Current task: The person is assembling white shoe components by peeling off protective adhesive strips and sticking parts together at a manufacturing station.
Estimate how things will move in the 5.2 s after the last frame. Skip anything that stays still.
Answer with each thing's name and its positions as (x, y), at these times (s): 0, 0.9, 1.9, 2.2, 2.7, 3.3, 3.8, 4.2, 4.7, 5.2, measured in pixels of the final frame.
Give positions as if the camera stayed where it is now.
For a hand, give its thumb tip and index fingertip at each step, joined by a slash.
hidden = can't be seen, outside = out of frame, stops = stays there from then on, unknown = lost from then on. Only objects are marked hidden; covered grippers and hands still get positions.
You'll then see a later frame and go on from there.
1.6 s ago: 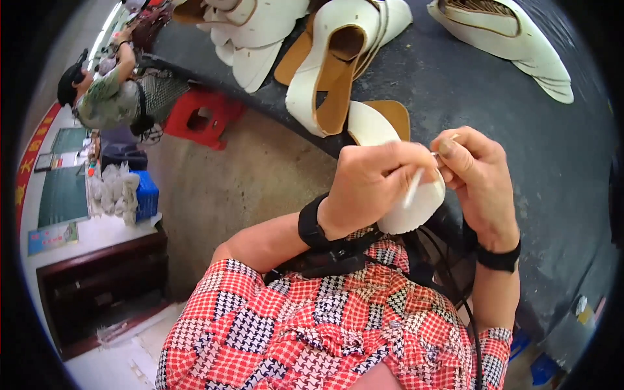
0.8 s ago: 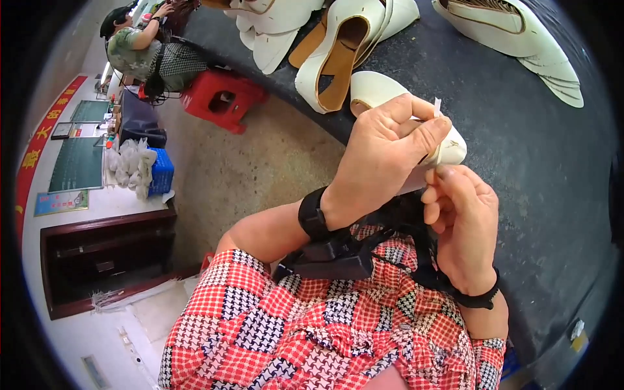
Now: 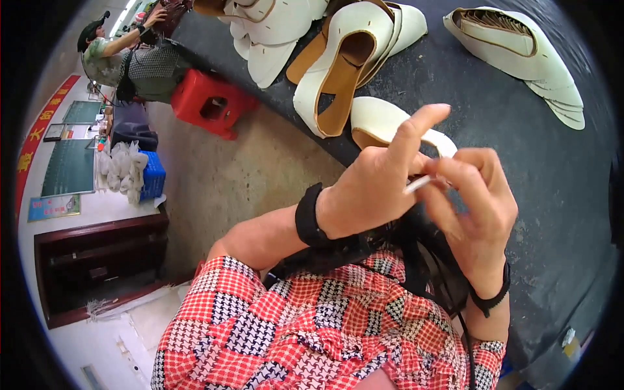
white shoe upper with tan lining: (400, 129) (388, 172) (386, 168) (386, 158) outside (490, 37) stops
white shoe upper with tan lining: (339, 66) (339, 66) (339, 66) (339, 66) (339, 66) (339, 66) (339, 66) (346, 42) (434, 127) (410, 77)
left hand: (439, 189)/(438, 117) (405, 211)/(392, 117) (381, 221)/(367, 122) (350, 219)/(325, 117) (429, 62)/(461, 37) (405, 32)/(426, 5) (339, 152)/(333, 110) (335, 99)/(322, 14) (401, 155)/(417, 134) (378, 122)/(395, 95)
right hand: (432, 192)/(444, 167) (432, 193)/(431, 192) (432, 155)/(441, 157) (447, 149)/(444, 168) (520, 14)/outside (484, 89)/(484, 95) (461, 171)/(460, 169) (493, 200)/(486, 188) (460, 185)/(443, 154) (397, 127)/(402, 129)

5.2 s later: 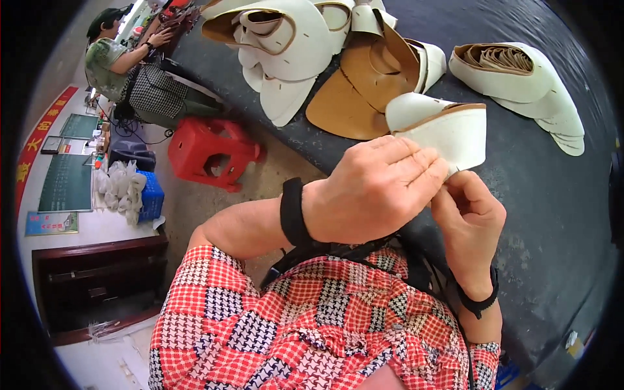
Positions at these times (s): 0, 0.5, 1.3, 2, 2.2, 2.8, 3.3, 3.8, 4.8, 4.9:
white shoe upper with tan lining: (444, 132) (459, 154) (489, 222) (490, 208) (486, 213) (480, 198) (482, 209) (498, 194) (504, 177) (506, 180)
left hand: (424, 187)/(443, 164) (449, 182)/(459, 171) (504, 229)/(510, 210) (506, 207)/(503, 193) (496, 213)/(491, 190) (479, 244)/(487, 214) (482, 249)/(480, 238) (515, 245)/(530, 214) (509, 224)/(519, 216) (515, 223)/(525, 210)
right hand: (436, 186)/(440, 189) (473, 205)/(474, 207) (520, 245)/(524, 239) (500, 246)/(504, 248) (504, 243)/(501, 249) (533, 220)/(527, 222) (514, 249)/(521, 213) (535, 247)/(529, 247) (523, 241)/(516, 246) (521, 242)/(513, 248)

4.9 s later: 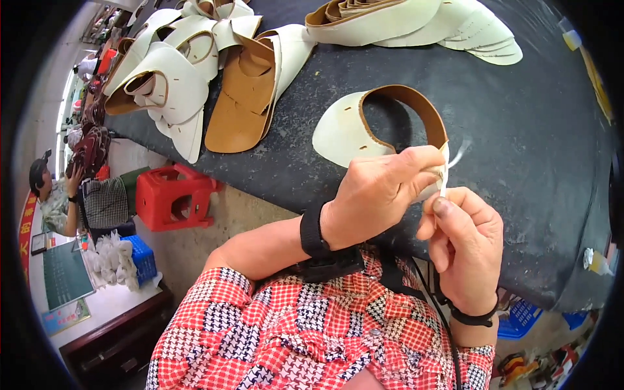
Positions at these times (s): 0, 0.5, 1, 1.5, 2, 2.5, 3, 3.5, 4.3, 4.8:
white shoe upper with tan lining: (382, 135) (389, 144) (386, 151) (372, 154) (377, 152) (380, 156) (393, 165) (394, 168) (375, 144) (381, 147)
left hand: (433, 177)/(438, 157) (430, 176)/(443, 165) (420, 187)/(430, 176) (406, 196)/(418, 184) (413, 192)/(427, 182) (424, 207)/(426, 194) (436, 200)/(437, 184) (441, 181)/(436, 180) (397, 153)/(401, 156) (409, 162)/(412, 158)
right hand: (441, 200)/(431, 212) (470, 197)/(455, 202) (455, 163)/(447, 168) (444, 165)/(440, 166) (452, 173)/(451, 165) (446, 178)/(445, 173) (457, 188)/(454, 177) (411, 237)/(433, 223) (398, 209)/(409, 209) (420, 224)/(425, 224)

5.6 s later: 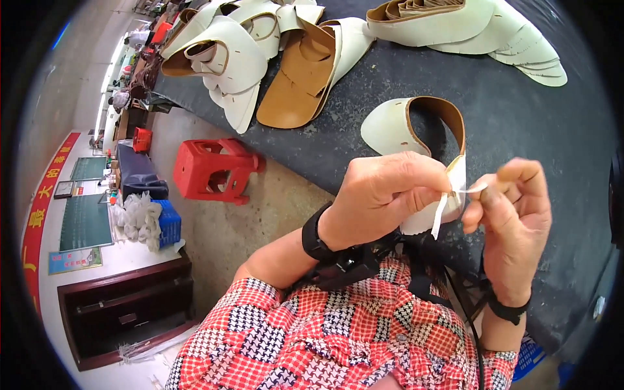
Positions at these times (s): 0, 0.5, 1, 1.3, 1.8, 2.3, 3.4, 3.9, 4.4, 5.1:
white shoe upper with tan lining: (421, 148) (414, 145) (414, 137) (414, 133) (425, 141) (431, 152) (425, 141) (438, 134) (449, 158) (431, 170)
left hand: (438, 191)/(439, 180) (428, 187)/(432, 178) (420, 180)/(424, 169) (420, 179)/(420, 166) (429, 182)/(426, 169) (456, 216)/(460, 205) (478, 171)/(484, 169) (492, 166)/(494, 162) (478, 201)/(489, 151) (426, 225)/(433, 152)
right hand: (491, 187)/(494, 175) (470, 190)/(475, 173) (465, 172)/(469, 156) (463, 161)/(464, 148) (498, 185)/(501, 174) (459, 218)/(477, 201) (446, 213)/(459, 213) (462, 210)/(462, 202) (506, 266)/(508, 252) (468, 198)/(465, 199)

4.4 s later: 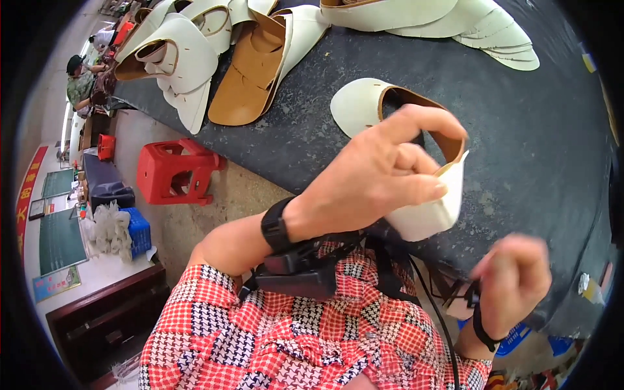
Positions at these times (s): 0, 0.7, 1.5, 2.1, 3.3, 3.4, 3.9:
white shoe upper with tan lining: (409, 146) (391, 159) (373, 150) outside outside outside outside
nested stack of white shoe uppers: (437, 21) (437, 21) (437, 21) (437, 21) (422, 0) outside outside
left hand: (444, 190)/(454, 137) (389, 217)/(393, 140) (341, 208)/(355, 133) (285, 34)/outside (325, 23)/outside (335, 29)/outside (364, 29)/outside
right hand: (479, 255)/(480, 242) (433, 187)/(429, 187) (439, 156)/(449, 163) unknown

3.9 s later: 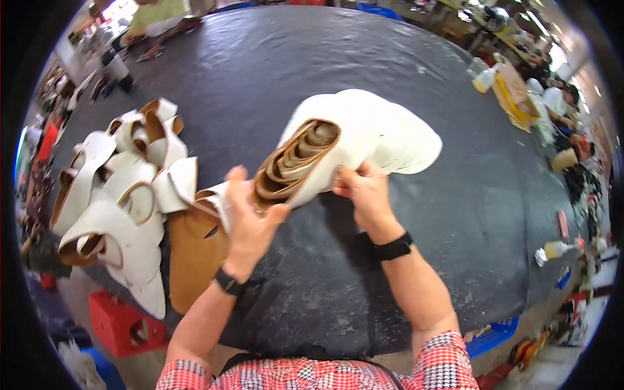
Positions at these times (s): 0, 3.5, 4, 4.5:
nested stack of white shoe uppers: (346, 144) (422, 163) stops

